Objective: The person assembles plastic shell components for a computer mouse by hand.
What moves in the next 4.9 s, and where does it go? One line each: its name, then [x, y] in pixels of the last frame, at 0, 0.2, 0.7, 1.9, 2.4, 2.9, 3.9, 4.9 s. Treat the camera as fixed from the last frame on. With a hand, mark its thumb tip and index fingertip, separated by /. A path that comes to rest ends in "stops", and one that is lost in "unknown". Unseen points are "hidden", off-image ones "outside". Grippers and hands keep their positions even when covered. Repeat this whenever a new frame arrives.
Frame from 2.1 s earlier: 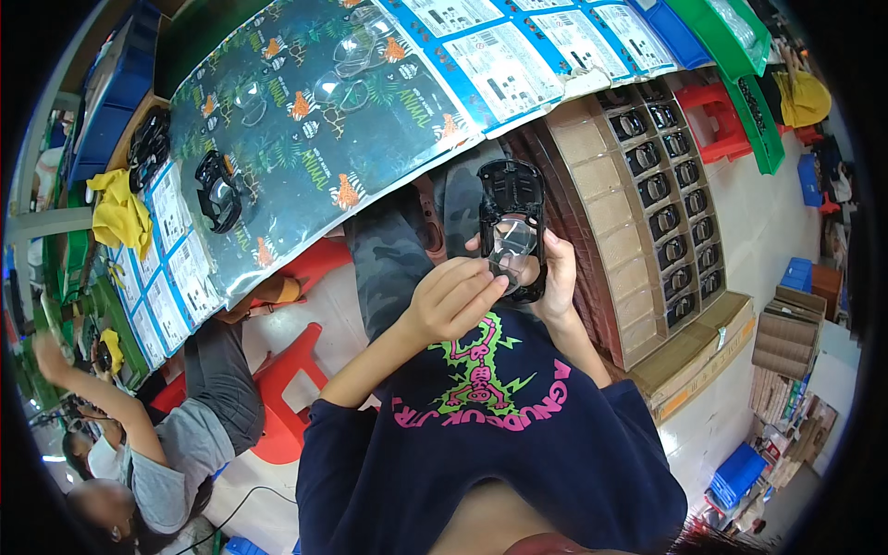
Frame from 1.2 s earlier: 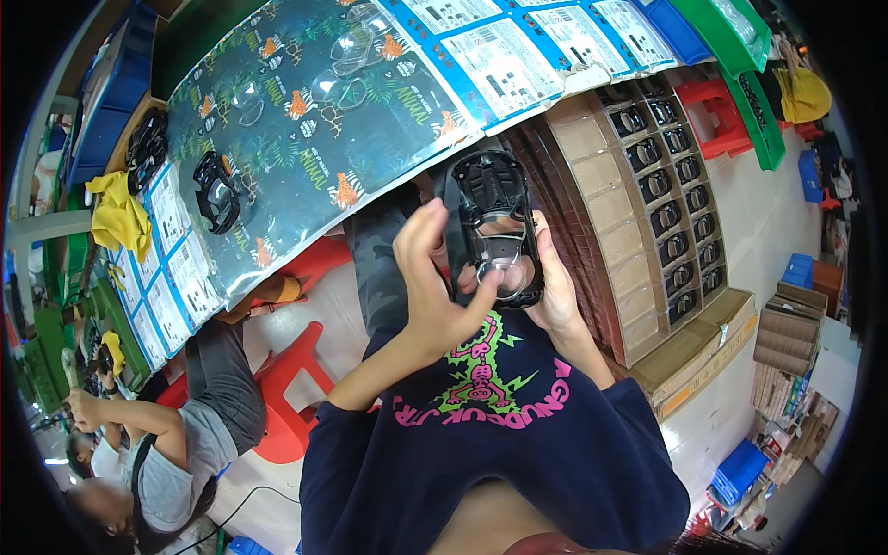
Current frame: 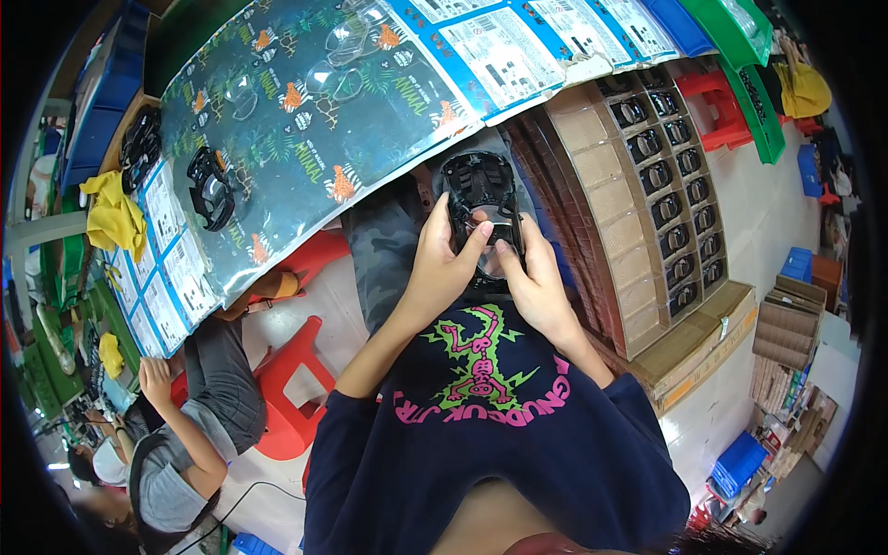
black plastic shell: [481, 219] [480, 218] [393, 237] hidden hidden hidden hidden hidden
black plastic shell: [667, 208] [667, 208] [667, 208] [663, 207] [663, 206] [661, 200] [480, 229] [517, 194]
clear plastic insert: [490, 247] [489, 245] [419, 259] hidden hidden hidden hidden hidden
clear plastic insert: [241, 97] [241, 97] [241, 97] hidden [246, 110] [245, 117] [383, 149] [528, 233]
left hand: [489, 225]/[479, 195] [487, 222]/[477, 194] [395, 233]/[375, 207] [257, 110]/[248, 102] [245, 130]/[240, 121] [265, 123]/[253, 111] [382, 191]/[388, 174] [548, 275]/[533, 213]
right hand: [498, 240]/[495, 231] [499, 238]/[496, 229] [434, 286]/[441, 233] [665, 223]/[677, 212] [663, 213]/[677, 195] [673, 195]/[685, 184] [500, 247]/[504, 202] [568, 207]/[521, 186]

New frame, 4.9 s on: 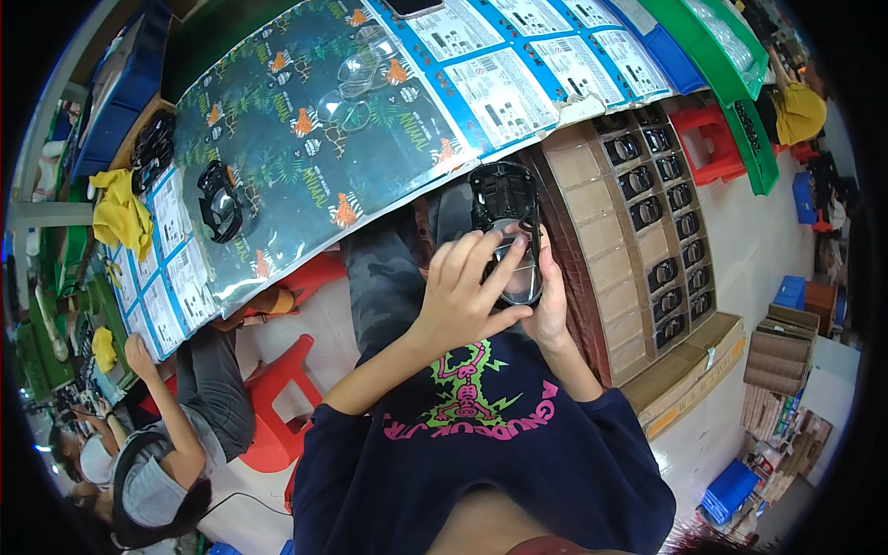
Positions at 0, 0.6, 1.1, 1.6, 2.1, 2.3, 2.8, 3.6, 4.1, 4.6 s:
black plastic shell: [506, 230] [501, 245] [498, 241] [494, 238] [494, 232] [493, 232] [486, 235] [449, 249] [196, 228] [186, 238]
black plastic shell: [645, 212] [645, 212] [645, 212] [645, 212] [645, 212] [645, 212] [645, 212] [645, 212] [650, 220] [667, 215]
clear plastic insert: [515, 266] [508, 282] [506, 278] [500, 271] [493, 256] [493, 256] [488, 261] [463, 273] [201, 239] [189, 249]
left hand: [533, 306]/[521, 248] [498, 254]/[494, 233] [494, 242]/[491, 224] [495, 229]/[489, 220] [487, 240]/[475, 229] [487, 244]/[481, 231] [483, 242]/[482, 221] [453, 245]/[448, 226] [188, 227]/[188, 241] [332, 137]/[317, 120]
right hand: [554, 244]/[512, 223] [542, 269]/[505, 233] [535, 262]/[505, 233] [534, 257]/[506, 221] [497, 252]/[488, 231] [496, 254]/[493, 238] [492, 255]/[486, 232] [467, 283]/[467, 254] [650, 221]/[661, 210] [672, 211]/[690, 204]

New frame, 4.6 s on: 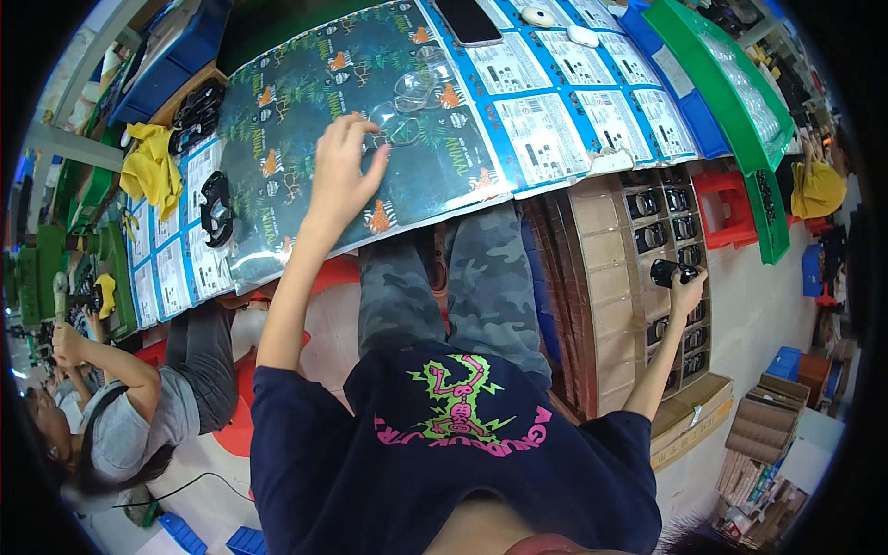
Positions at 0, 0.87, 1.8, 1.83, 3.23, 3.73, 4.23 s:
black plastic shell: [674, 273] [537, 272] [525, 274] [522, 274] [502, 263] [505, 265] [492, 266]
clear plastic insert: [393, 128] [522, 297] [521, 306] [518, 308] [505, 290] [507, 291] [499, 293]
left hand: [382, 146]/[371, 126] [492, 332]/[501, 330] [505, 333]/[507, 279] [504, 317]/[498, 263] [507, 270]/[504, 246] [510, 270]/[507, 252] [501, 271]/[499, 252]
right hand: [680, 270]/[698, 265] [534, 261]/[501, 264] [553, 279]/[499, 274] [553, 280]/[499, 275] [510, 288]/[510, 280] [515, 287]/[514, 281] [513, 295]/[516, 286]

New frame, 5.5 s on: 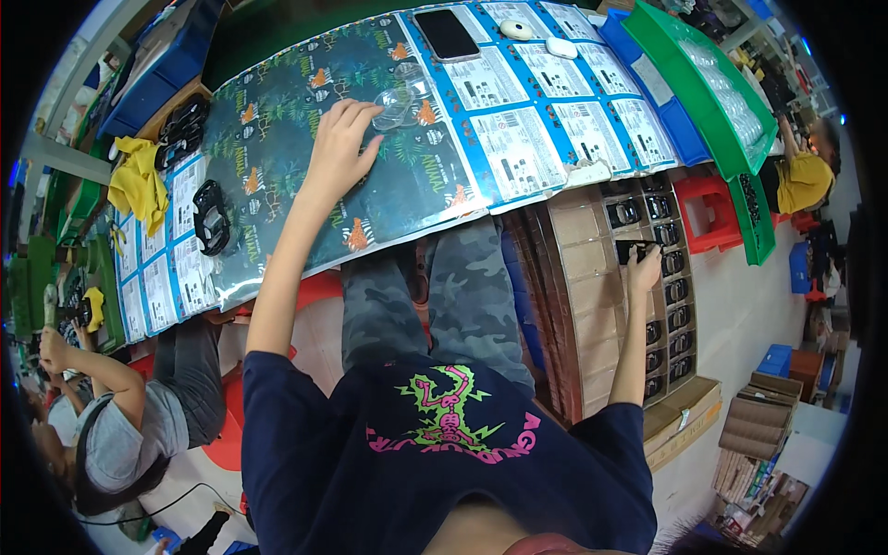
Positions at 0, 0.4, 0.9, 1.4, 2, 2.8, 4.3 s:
black plastic shell: [635, 251] [599, 269] [502, 282] [503, 276] [499, 279] [480, 285] [472, 278]
clear plastic insert: [390, 112] [382, 114] [426, 221] [484, 300] [486, 301] [475, 321] [469, 302]
left hand: [376, 136]/[380, 112] [359, 137]/[363, 125] [396, 234]/[400, 219] [442, 318]/[460, 319] [456, 335]/[473, 317] [477, 295]/[479, 272] [469, 277]/[472, 262]
right hand: [637, 248]/[651, 249] [605, 267]/[621, 260] [509, 269]/[493, 253] [501, 275]/[478, 274] [532, 265]/[469, 273] [504, 276]/[462, 278] [472, 297]/[475, 276]

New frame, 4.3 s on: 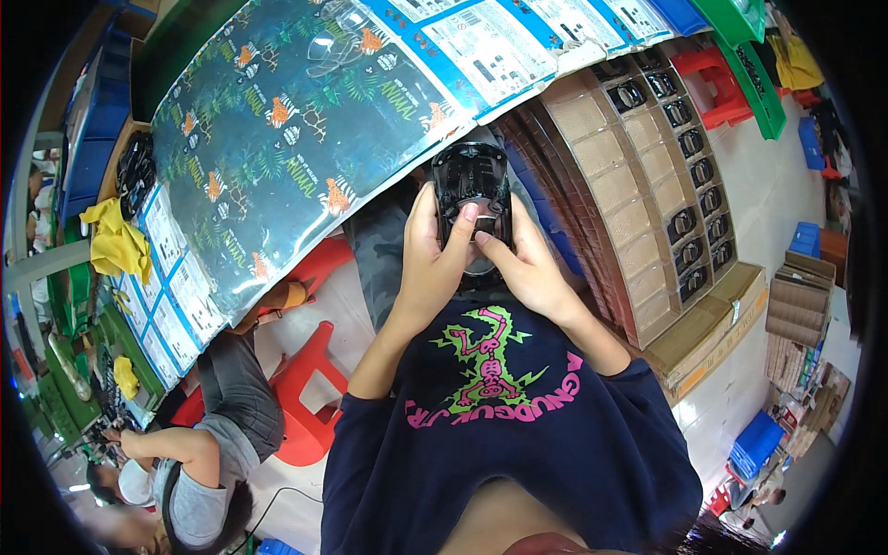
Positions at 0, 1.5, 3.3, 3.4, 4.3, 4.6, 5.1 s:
black plastic shell: [475, 211] [471, 222] [158, 251] stops
black plastic shell: [680, 223] [680, 223] [473, 220] [472, 220] [495, 214] [494, 215] [493, 223]
clear plastic insert: [480, 239] [481, 248] [165, 260] stops
clear plastic insert: [326, 57] [326, 57] hidden hidden [504, 235] [499, 226] [502, 255]
left hand: [474, 207]/[472, 188] [462, 212]/[454, 196] [323, 125]/[303, 105] [324, 122]/[303, 104] [496, 273]/[501, 257] [498, 269]/[506, 240] [486, 252]/[442, 208]
right hand: [484, 228]/[481, 204] [486, 234]/[489, 203] [487, 218]/[502, 180] [485, 221]/[499, 176] [537, 211]/[493, 205] [542, 214]/[500, 195] [548, 217]/[500, 205]

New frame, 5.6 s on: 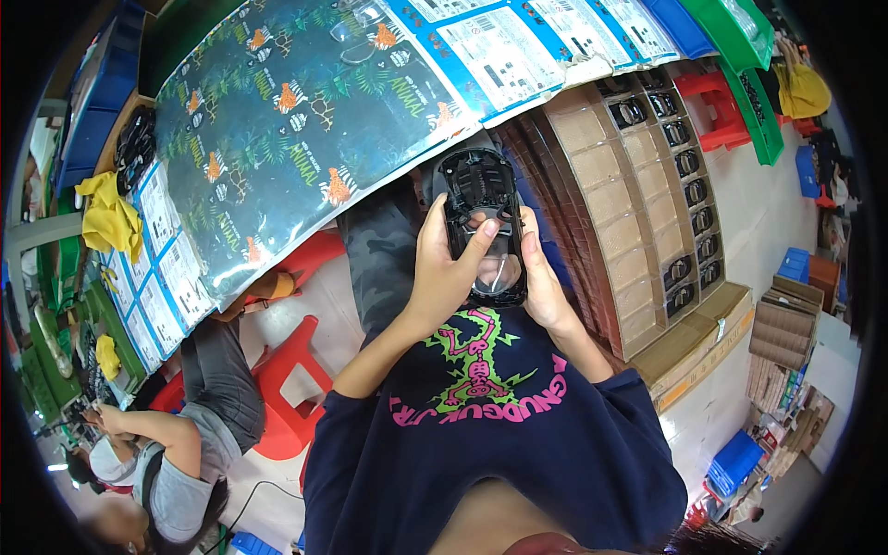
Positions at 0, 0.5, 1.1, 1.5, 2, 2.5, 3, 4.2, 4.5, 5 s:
black plastic shell: [484, 225] [475, 213] [456, 208] [466, 208] stops
clear plastic insert: [494, 261] [486, 243] [473, 238] stops
left hand: [494, 225]/[482, 200] [483, 213]/[475, 192] [459, 208]/[441, 185] [471, 213]/[460, 190] [470, 213]/[461, 189] [469, 211]/[458, 188] [475, 214]/[467, 191] [472, 215]/[465, 199] stops
right hand: [534, 227]/[495, 217] [493, 237]/[500, 206] [478, 240]/[484, 230] [486, 233]/[494, 232] stops

